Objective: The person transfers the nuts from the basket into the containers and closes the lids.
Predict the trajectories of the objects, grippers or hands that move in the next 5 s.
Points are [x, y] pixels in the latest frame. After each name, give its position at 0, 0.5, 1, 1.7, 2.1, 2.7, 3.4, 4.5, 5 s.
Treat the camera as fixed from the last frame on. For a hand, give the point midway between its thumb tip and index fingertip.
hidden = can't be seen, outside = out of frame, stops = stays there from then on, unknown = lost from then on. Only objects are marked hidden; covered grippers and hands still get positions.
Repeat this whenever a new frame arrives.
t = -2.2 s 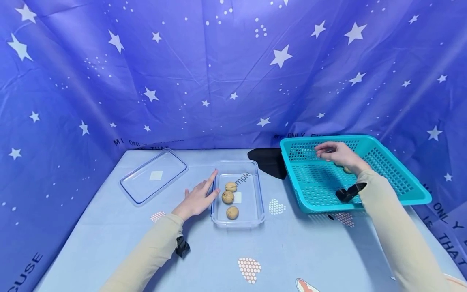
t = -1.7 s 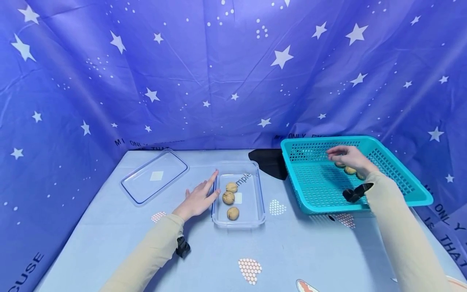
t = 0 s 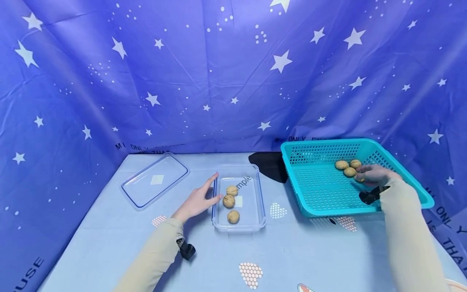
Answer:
walnut: [358, 176] [355, 177] [351, 168] [340, 160] [328, 159] [302, 164] [277, 169] [240, 202] [240, 202]

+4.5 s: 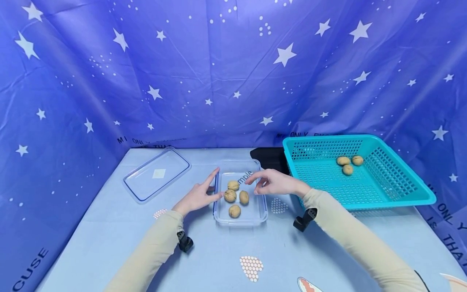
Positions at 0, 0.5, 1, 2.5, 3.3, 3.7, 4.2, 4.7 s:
right hand: [253, 189] [260, 185] [272, 175] [318, 157] [338, 153] [343, 156] [347, 159] [352, 166]

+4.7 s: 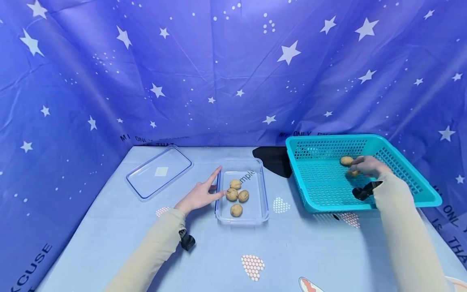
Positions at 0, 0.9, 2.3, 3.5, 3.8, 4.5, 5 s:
walnut: [353, 172] [340, 170] [306, 156] [255, 174] [252, 175] [251, 181] [251, 181]
right hand: [356, 166] [344, 168] [311, 154] [259, 174] [255, 174] [262, 172] [278, 164]

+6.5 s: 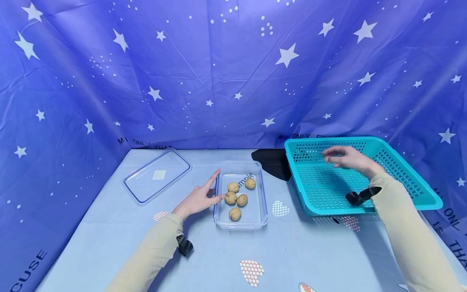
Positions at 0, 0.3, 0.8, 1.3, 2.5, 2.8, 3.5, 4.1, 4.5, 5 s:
walnut: [345, 164] [345, 164] [345, 164] [345, 164] [325, 163] [318, 160] [304, 155] [281, 163] [264, 171] [252, 179]
right hand: [328, 156] [334, 156] [347, 156] [348, 158] [327, 163] [319, 159] [305, 154] [281, 164] [264, 173] [253, 181]

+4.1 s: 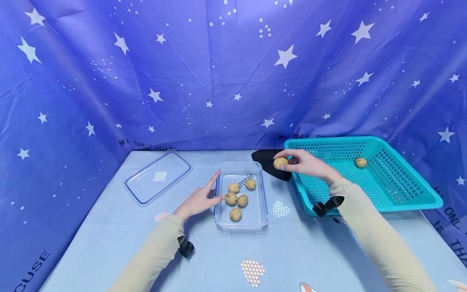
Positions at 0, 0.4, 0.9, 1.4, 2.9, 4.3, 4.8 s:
walnut: [281, 163] [264, 171] [252, 179] [244, 191] stops
right hand: [281, 164] [264, 173] [253, 181] [254, 181] [325, 155] unknown

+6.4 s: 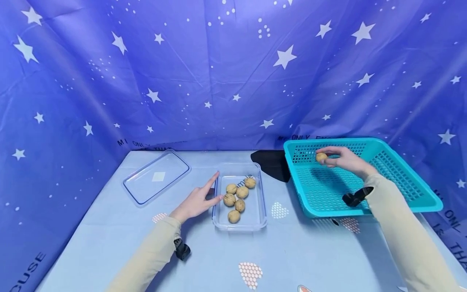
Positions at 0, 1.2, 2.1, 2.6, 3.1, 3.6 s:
walnut: [321, 157] [268, 181] [250, 219] stops
left hand: [223, 185] [222, 186] [213, 182] [150, 176] [126, 192] [126, 194]
right hand: [324, 157] [269, 183] [255, 187] [246, 179] [240, 179] [227, 169]

